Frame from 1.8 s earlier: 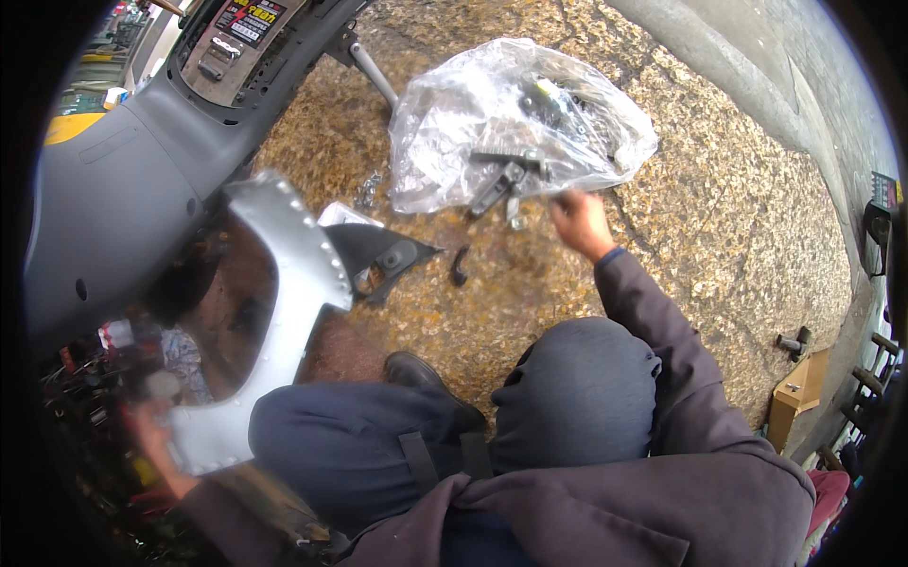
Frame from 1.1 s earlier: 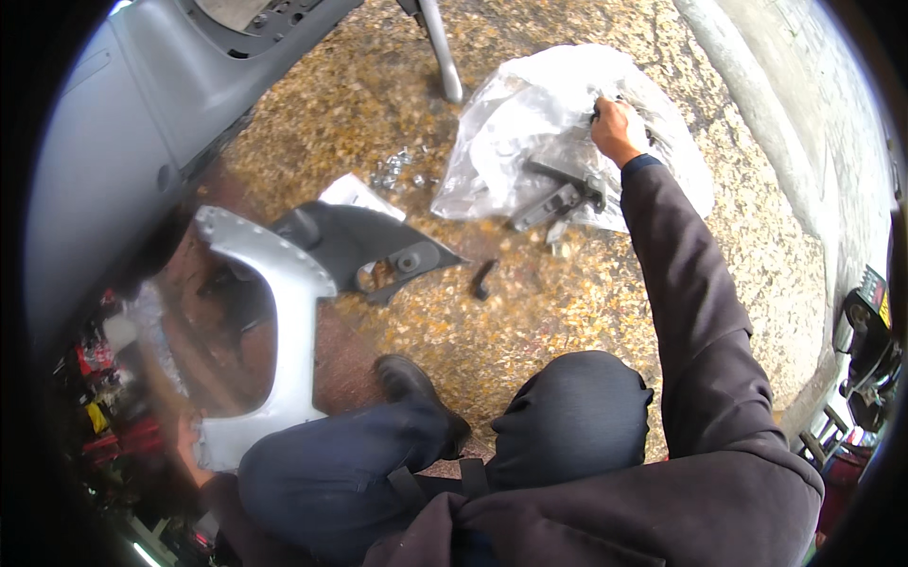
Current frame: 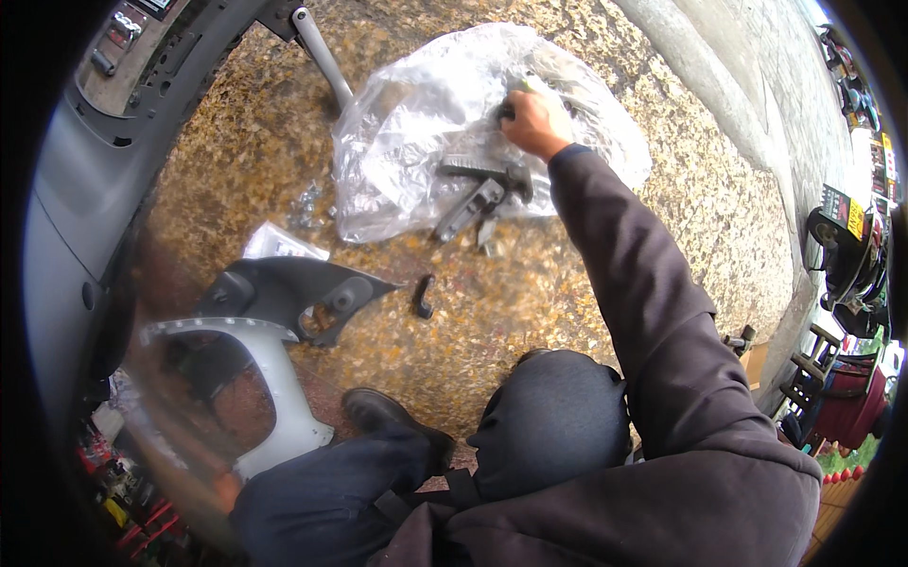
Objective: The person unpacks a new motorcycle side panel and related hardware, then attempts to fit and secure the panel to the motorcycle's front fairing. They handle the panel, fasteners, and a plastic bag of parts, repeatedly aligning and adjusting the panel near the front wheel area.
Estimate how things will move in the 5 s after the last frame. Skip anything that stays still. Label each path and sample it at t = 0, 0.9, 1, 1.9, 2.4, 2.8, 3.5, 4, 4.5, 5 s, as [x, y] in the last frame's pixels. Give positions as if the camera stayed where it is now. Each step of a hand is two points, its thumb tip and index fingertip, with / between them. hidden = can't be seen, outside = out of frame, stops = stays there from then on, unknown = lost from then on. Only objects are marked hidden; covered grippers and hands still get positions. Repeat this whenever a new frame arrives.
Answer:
silver curved fairing panel: [275, 377] [300, 391] stops
small black rubber spacer: [506, 111] [584, 169] [587, 190] [422, 278] [441, 353] [404, 377] [388, 362] [401, 253] [597, 48] outside
small metal bolt: hidden hidden hidden hidden hidden hidden [377, 275] [390, 229] hidden hidden
left hand: [221, 467]/[222, 456] [184, 263]/[179, 220] [384, 200]/[374, 153] [362, 277]/[362, 279] [359, 326]/[361, 257] [325, 349]/[330, 297] [321, 316]/[305, 267] [300, 249]/[311, 192] [457, 36]/[442, 16] outside
right hand: [504, 116]/[508, 108] [557, 157]/[537, 145] [550, 170]/[528, 162] [411, 303]/[415, 281] [416, 285]/[381, 310] [381, 321]/[340, 318] [377, 321]/[356, 298] [397, 259]/[391, 220] [620, 109]/[573, 77] outside

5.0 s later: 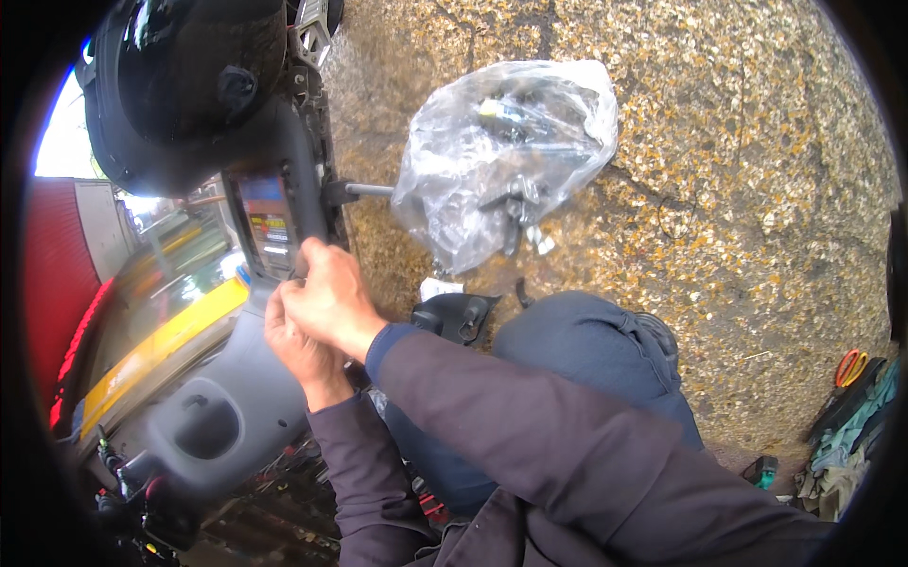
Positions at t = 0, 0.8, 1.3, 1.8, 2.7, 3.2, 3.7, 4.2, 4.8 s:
small black rubber spacer: [307, 266] [287, 253] [304, 252] [318, 255] [328, 259] [329, 252] [324, 250] [314, 238] [368, 224]
small metal bolt: hidden [303, 239] hidden hidden hidden hidden hidden hidden [413, 110]
left hand: [294, 290]/[293, 275] [281, 263]/[282, 254] [305, 253]/[302, 252] [327, 259]/[316, 254] [330, 260]/[321, 266] [335, 259]/[324, 256] [328, 253]/[313, 245] [310, 242]/[297, 229] [366, 226]/[358, 211]
right hand: [299, 282]/[307, 265] [300, 252]/[299, 241] [315, 253]/[324, 243] [323, 254]/[332, 241] [336, 264]/[348, 253] [334, 258]/[343, 248] [325, 242]/[331, 253] [316, 217]/[314, 228] [394, 99]/[398, 100]

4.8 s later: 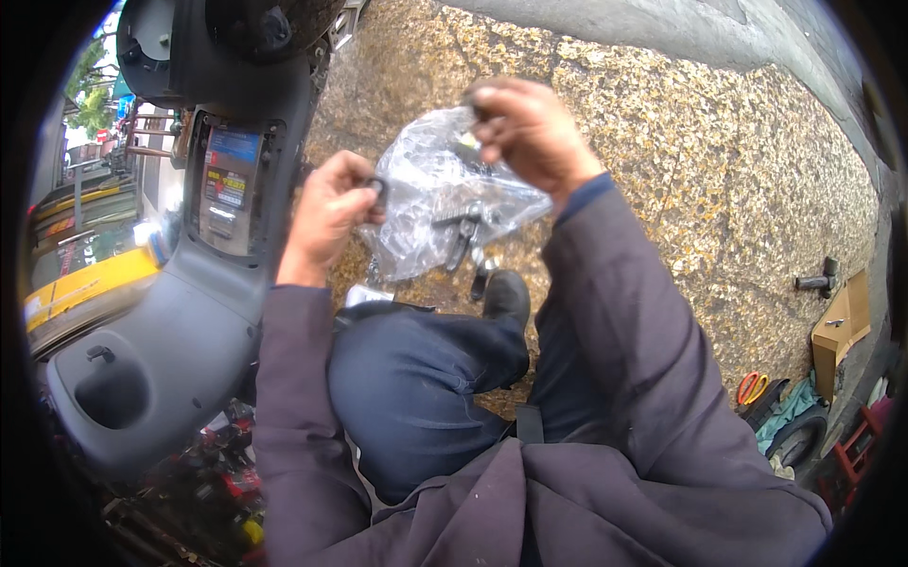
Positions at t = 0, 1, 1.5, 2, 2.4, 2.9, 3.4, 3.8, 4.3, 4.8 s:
small black rubber spacer: [377, 193] [522, 98] [537, 90] [480, 100] [405, 114] [403, 92] [429, 112] [584, 10] hidden hidden
small metal bolt: [477, 111] [527, 117] [546, 96] [552, 104] [563, 80] [660, 136] [691, 318] [855, 228] hidden hidden
left hand: [375, 194]/[372, 179] [513, 103]/[516, 98] [530, 91]/[540, 83] [467, 95]/[478, 87] [392, 112]/[405, 100] [393, 91]/[399, 87] [421, 104]/[429, 101] [570, 2]/[579, 1] unknown
right hand: [475, 97]/[463, 99] [529, 97]/[524, 106] [552, 81]/[540, 84] [564, 104]/[536, 86] [577, 76]/[552, 78] [672, 129]/[650, 120] [697, 314]/[678, 308] [865, 215]/[837, 212] unknown

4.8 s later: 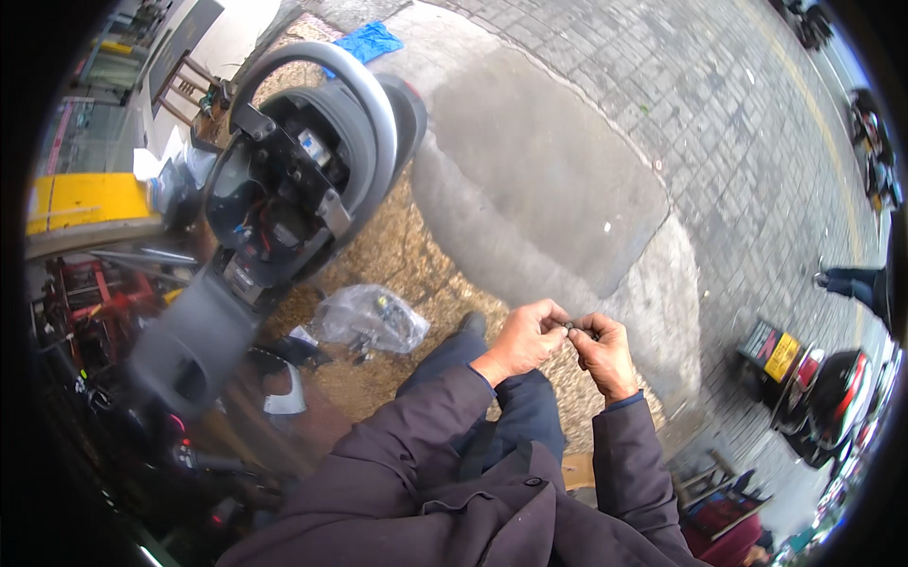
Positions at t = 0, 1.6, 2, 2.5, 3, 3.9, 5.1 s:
small black rubber spacer: [566, 325] [311, 13] hidden hidden hidden hidden hidden
small metal bolt: [576, 327] [306, 7] [257, 52] [241, 109] [260, 145] [276, 159] [264, 168]
left hand: [560, 332]/[564, 323] [320, 15]/[319, 17] [281, 71]/[284, 72] [284, 121]/[288, 121] [303, 145]/[304, 155] [297, 157]/[296, 159] [283, 155]/[293, 159]
right hand: [570, 332]/[570, 333] [308, 5]/[310, 3] [257, 50]/[259, 51] [238, 107]/[241, 108] [258, 144]/[259, 143] [275, 158]/[278, 159] [263, 169]/[265, 168]

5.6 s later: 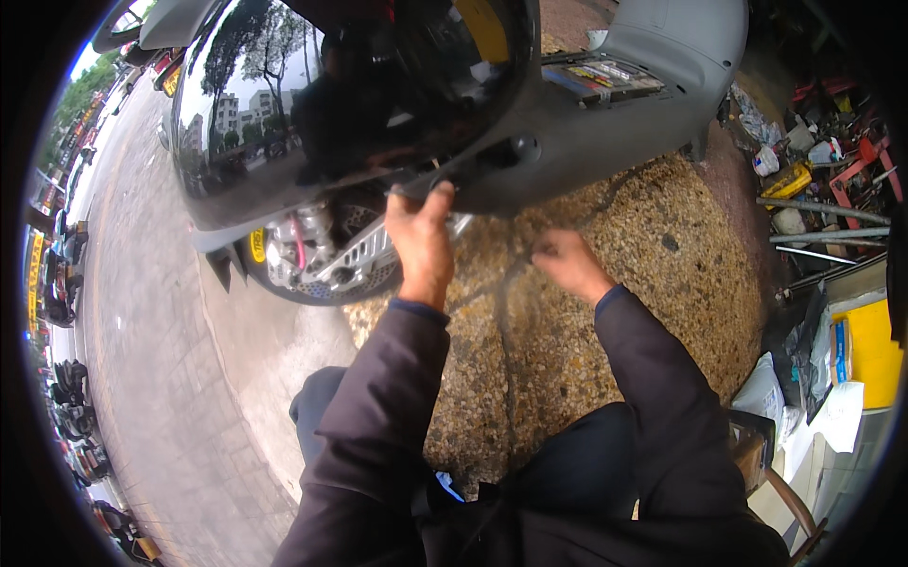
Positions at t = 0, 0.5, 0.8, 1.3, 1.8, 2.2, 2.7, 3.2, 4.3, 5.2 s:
small metal bolt: [536, 255] [508, 210] [534, 185] [514, 152] hidden hidden hidden hidden hidden hidden
dark gray scooter side panel: [550, 153] [550, 153] [550, 153] [550, 153] [550, 153] [550, 153] [550, 153] [581, 148] [557, 155] [566, 158]
left hand: [442, 184]/[428, 176] [452, 190]/[439, 186] [450, 188]/[435, 178] [429, 167]/[432, 165] [423, 159]/[432, 159] [433, 157]/[434, 155] [447, 192]/[417, 190] [537, 160]/[511, 160] [534, 154]/[497, 155] [534, 158]/[500, 162]
right hand: [534, 250]/[536, 246] [504, 212]/[507, 213] [541, 188]/[537, 184] [513, 128]/[513, 139] [500, 129]/[501, 144] [523, 154]/[511, 144] [574, 181]/[558, 178] [573, 197]/[575, 197] [578, 188]/[530, 187] [592, 200]/[562, 198]

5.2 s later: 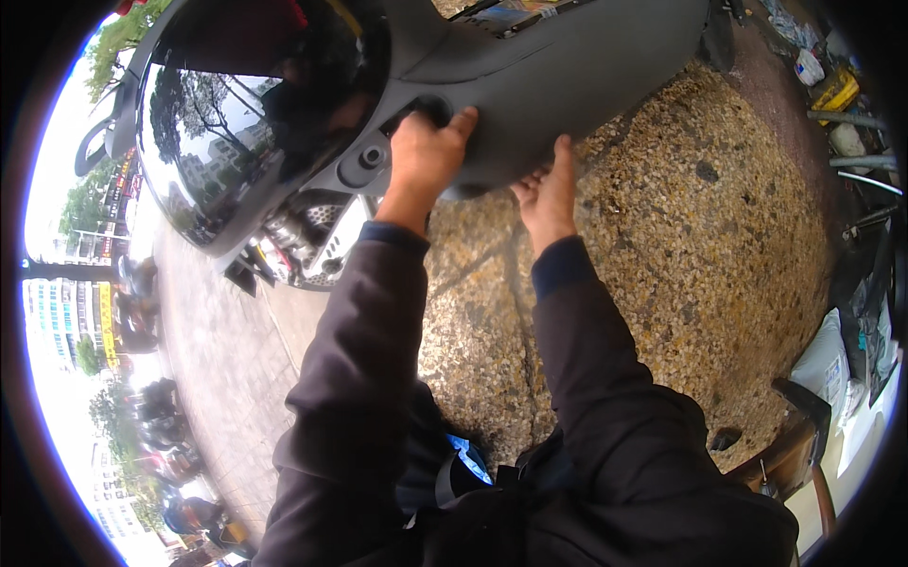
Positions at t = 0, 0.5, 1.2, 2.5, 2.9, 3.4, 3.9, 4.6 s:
dark gray scooter side panel: [494, 102] [517, 85] [434, 141] [471, 123] [448, 124] [446, 128] stops
left hand: [466, 112]/[443, 124] [466, 117]/[438, 113] [369, 191]/[362, 191] [370, 169]/[365, 145] [373, 168]/[374, 149] [381, 164]/[383, 148] stops
right hand: [569, 138]/[541, 142] [429, 100]/[439, 75] [461, 104]/[463, 86] [590, 219]/[588, 199] [535, 223]/[540, 205] [409, 203]/[412, 182] [395, 153]/[413, 143] [396, 149]/[405, 138]

